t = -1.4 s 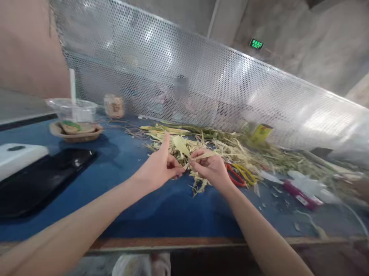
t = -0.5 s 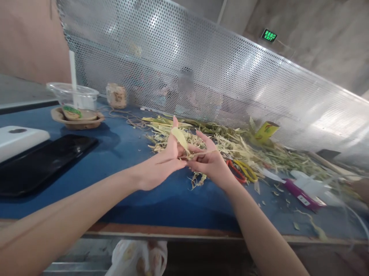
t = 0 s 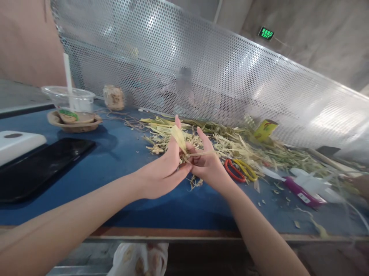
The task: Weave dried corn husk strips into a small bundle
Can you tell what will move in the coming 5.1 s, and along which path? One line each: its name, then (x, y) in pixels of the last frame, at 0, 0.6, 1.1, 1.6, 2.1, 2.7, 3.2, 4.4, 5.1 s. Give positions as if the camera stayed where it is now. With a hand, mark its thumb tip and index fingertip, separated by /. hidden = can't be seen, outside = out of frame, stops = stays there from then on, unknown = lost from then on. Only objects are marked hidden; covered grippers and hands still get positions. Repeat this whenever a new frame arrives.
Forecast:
knotted pale corn husk strips: (188, 156) (186, 147) (183, 148) (186, 155) (192, 152) (194, 150) (186, 151) (181, 157) (182, 155)
left hand: (191, 163)/(178, 116) (189, 151)/(159, 99) (184, 145)/(158, 99) (187, 154)/(166, 104) (194, 153)/(167, 114) (192, 154)/(171, 118) (184, 152)/(171, 112) (180, 138)/(154, 109) (179, 143)/(160, 108)
right hand: (181, 164)/(191, 130) (194, 156)/(202, 122) (195, 157)/(190, 137) (189, 160)/(184, 151) (198, 148)/(188, 145) (202, 144)/(190, 139) (195, 159)/(200, 175) (190, 150)/(187, 151) (175, 161)/(176, 163)

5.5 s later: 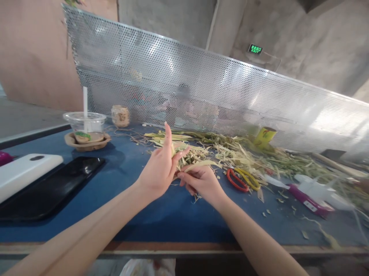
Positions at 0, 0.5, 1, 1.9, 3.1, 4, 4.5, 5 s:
knotted pale corn husk strips: (183, 169) (189, 167) (187, 160) (189, 163) (182, 158) (182, 156) (185, 159) (181, 159)
left hand: (179, 152)/(167, 121) (184, 172)/(180, 138) (181, 164)/(175, 130) (191, 167)/(169, 131) (188, 161)/(159, 133) unknown
right hand: (179, 172)/(180, 181) (181, 173)/(187, 172) (192, 165)/(193, 155) (199, 168)/(198, 151) (192, 169)/(186, 172) (189, 166)/(192, 169) (188, 162)/(196, 166) (194, 171)/(185, 163)

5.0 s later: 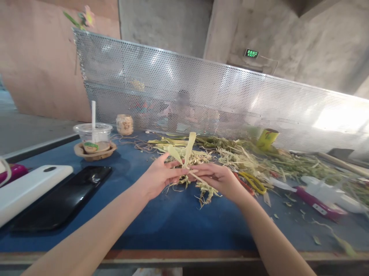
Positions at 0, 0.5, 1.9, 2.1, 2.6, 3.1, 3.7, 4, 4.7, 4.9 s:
knotted pale corn husk strips: (185, 166) (190, 171) (196, 168) (191, 172) (196, 169) (196, 167) (191, 174) (188, 173) (190, 171) (189, 170)
left hand: (189, 170)/(172, 149) (194, 174)/(167, 142) (195, 167)/(176, 146) (195, 168)/(176, 148) (198, 176)/(182, 147) (196, 170)/(180, 148) (198, 174)/(184, 153) (195, 173)/(181, 155) (194, 168)/(178, 153) (193, 168)/(178, 153)
right hand: (199, 177)/(189, 170) (196, 175)/(201, 182) (202, 172)/(196, 173) (197, 176)/(193, 177) (199, 171)/(194, 173) (197, 173)/(201, 162) (202, 175)/(191, 174) (199, 180)/(187, 176) (198, 177)/(192, 180) (198, 175)/(195, 178)

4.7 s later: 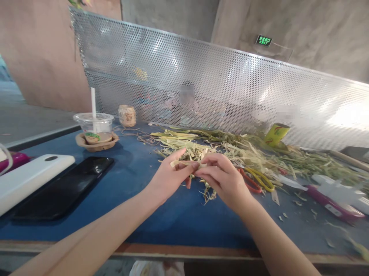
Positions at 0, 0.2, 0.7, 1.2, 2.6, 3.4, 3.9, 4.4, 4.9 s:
knotted pale corn husk strips: (195, 165) (195, 164) (200, 166) (200, 166) (204, 164) (211, 169) (208, 175) (207, 172) (207, 170)
left hand: (200, 162)/(182, 146) (199, 162)/(183, 145) (204, 173)/(184, 140) (202, 166)/(179, 133) (202, 171)/(177, 125) (200, 176)/(204, 135) (201, 176)/(206, 135) (197, 173)/(201, 133) (201, 170)/(171, 121)
right hand: (204, 172)/(198, 175) (205, 170)/(201, 172) (205, 171)/(203, 175) (207, 171)/(206, 178) (206, 167)/(212, 154) (209, 177)/(210, 171) (206, 176)/(207, 167) (206, 177)/(210, 169) (206, 178)/(209, 163)

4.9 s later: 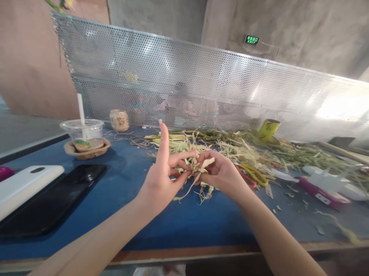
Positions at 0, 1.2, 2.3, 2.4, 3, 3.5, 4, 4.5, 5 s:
knotted pale corn husk strips: (199, 171) (204, 163) (201, 163) (203, 161) (196, 161) (195, 163) (191, 162) (190, 171) (195, 166)
left hand: (193, 172)/(159, 124) (196, 170)/(141, 122) (195, 167)/(147, 128) (193, 166)/(145, 127) (196, 172)/(164, 136) (191, 165)/(170, 140) (192, 167)/(172, 133) (189, 168)/(168, 132) (192, 166)/(169, 154)
right hand: (198, 179)/(201, 163) (197, 166)/(202, 162) (199, 167)/(199, 163) (200, 165)/(201, 162) (202, 161)/(198, 162) (204, 160)/(202, 158) (193, 170)/(199, 146) (194, 178)/(189, 168) (197, 163)/(198, 165)

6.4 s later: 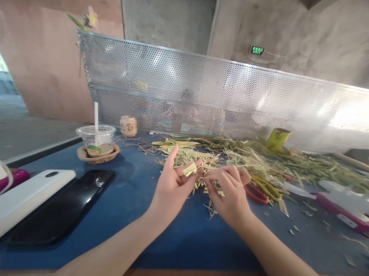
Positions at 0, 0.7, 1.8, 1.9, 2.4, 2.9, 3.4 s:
knotted pale corn husk strips: (196, 169) (196, 172) (195, 171) (199, 175) (202, 173) (202, 176) (200, 190)
left hand: (202, 176)/(176, 147) (199, 177)/(171, 144) (203, 177)/(174, 151) (208, 181)/(177, 152) (211, 187)/(176, 153) (211, 186)/(179, 157) (214, 194)/(190, 160)
right hand: (208, 178)/(207, 183) (203, 177)/(203, 185) (207, 185)/(200, 182) (207, 184)/(201, 175) (206, 175)/(214, 179) (208, 177)/(214, 188) (211, 193)/(200, 191)

